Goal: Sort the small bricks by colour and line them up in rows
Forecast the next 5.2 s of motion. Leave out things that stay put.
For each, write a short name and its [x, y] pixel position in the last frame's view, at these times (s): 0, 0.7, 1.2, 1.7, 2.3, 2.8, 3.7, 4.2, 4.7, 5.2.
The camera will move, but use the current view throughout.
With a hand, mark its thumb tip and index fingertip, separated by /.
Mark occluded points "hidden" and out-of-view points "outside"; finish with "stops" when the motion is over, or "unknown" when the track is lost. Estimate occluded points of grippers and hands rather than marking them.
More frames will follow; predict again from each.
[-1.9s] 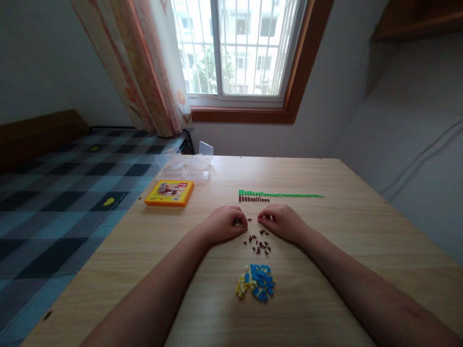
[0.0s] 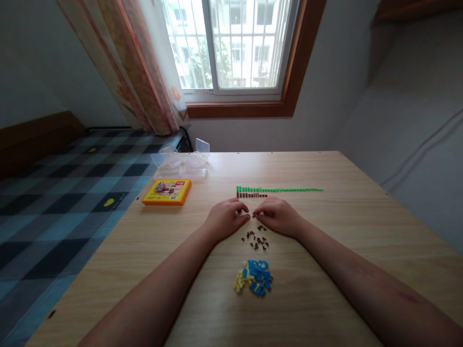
left hand: [247, 217]/[247, 216] [250, 246]/[257, 251] [250, 252]/[257, 259] [249, 250]/[253, 256] [249, 251]/[253, 254] [238, 215]/[238, 217] [242, 213]/[240, 215] [238, 212]/[236, 213] [239, 213]/[236, 214] [248, 235]/[236, 233]
right hand: [259, 216]/[254, 217] [262, 209]/[258, 210] stops

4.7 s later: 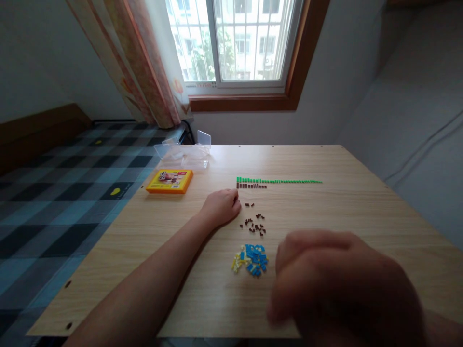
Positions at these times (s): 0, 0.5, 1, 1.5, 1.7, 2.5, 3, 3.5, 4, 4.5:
small brown brick: [252, 204] [252, 204] [252, 204] [253, 204] [260, 205] [271, 189] [269, 188] stops
left hand: [238, 201]/[235, 203] [246, 222]/[234, 219] [242, 213]/[231, 215] [239, 202]/[243, 201] stops
right hand: [279, 283]/[262, 279] [262, 219]/[252, 218] [266, 211]/[257, 212] [259, 207]/[252, 206] [262, 206]/[261, 207] [276, 189]/[272, 189] [274, 190]/[269, 190] stops

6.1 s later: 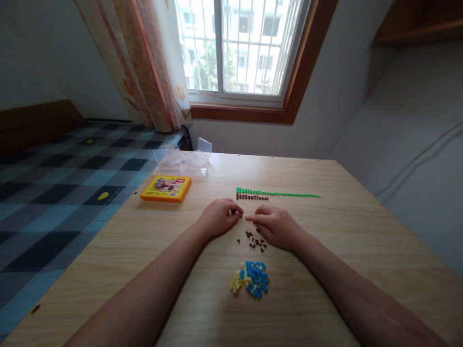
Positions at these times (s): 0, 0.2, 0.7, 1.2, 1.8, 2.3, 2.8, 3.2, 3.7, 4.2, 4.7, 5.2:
small brown brick: [247, 219] [248, 218] [263, 212] [274, 201] [273, 200] [272, 199] stops
small brown brick: [247, 217] [247, 217] [247, 217] [247, 217] [247, 217] [247, 217] [247, 217] [247, 217] [247, 217] [247, 217] [247, 217] [277, 207]
right hand: [256, 223]/[245, 222] [256, 223]/[248, 223] [268, 212]/[264, 215] [282, 201]/[277, 202] [279, 202]/[274, 201] [276, 202]/[272, 199] [275, 202]/[270, 200] [274, 202]/[269, 200] [274, 203]/[269, 199] [275, 202]/[270, 197] [259, 220]/[247, 220] [281, 207]/[276, 210]

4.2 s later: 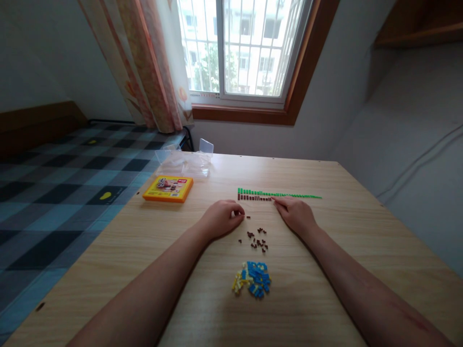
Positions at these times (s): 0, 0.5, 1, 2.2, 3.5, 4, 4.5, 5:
small brown brick: [248, 217] [248, 217] [278, 208] [274, 200] stops
right hand: [276, 202]/[271, 198] [260, 220]/[249, 220] [282, 208]/[277, 211] [276, 201]/[273, 202] [275, 201]/[271, 202] [275, 201]/[270, 201] [276, 201]/[271, 200] [272, 204]/[264, 203]

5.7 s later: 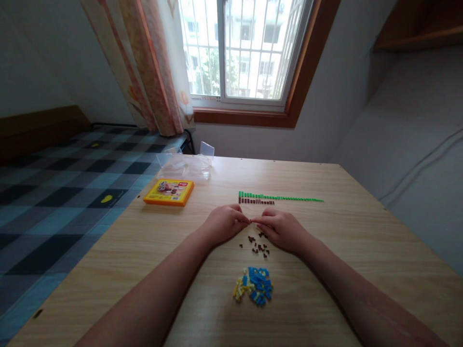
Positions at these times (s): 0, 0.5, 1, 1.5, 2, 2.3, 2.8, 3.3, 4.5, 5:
small brown brick: [250, 222] [250, 222] [263, 217] [277, 203] stops
left hand: [247, 223]/[251, 225] [247, 223]/[251, 224] [242, 219]/[247, 218] [241, 218]/[247, 218] [242, 218]/[247, 218] [241, 219]/[246, 220] [242, 219]/[246, 220] [239, 215]/[245, 216] [246, 227]/[257, 231] [260, 236]/[264, 238]
right hand: [259, 226]/[251, 224] [259, 225]/[252, 224] [268, 220]/[263, 221] [280, 205]/[275, 203] [280, 206]/[275, 203] [280, 206]/[275, 203] [280, 205]/[275, 203] [283, 205]/[277, 205] [270, 236]/[262, 235] [271, 232]/[262, 232]

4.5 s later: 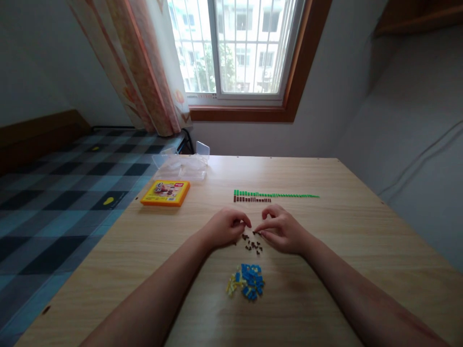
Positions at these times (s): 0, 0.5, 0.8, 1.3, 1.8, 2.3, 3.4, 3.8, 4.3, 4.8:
small brown brick: [255, 232] [257, 229] [257, 229] [260, 224] stops
left hand: [240, 226]/[251, 229] [253, 234]/[257, 236] [253, 234]/[257, 237] [249, 227]/[251, 229] [250, 233]/[254, 234] [249, 230]/[251, 230] [247, 224]/[248, 224] [243, 222]/[244, 223] [242, 221]/[246, 221] [248, 232]/[249, 229]
right hand: [263, 233]/[256, 233] [264, 229]/[256, 230] [264, 230]/[255, 232] [266, 229]/[260, 229] [266, 225]/[261, 229] [267, 223]/[261, 224] [269, 225]/[267, 227] [266, 223]/[262, 225] stops

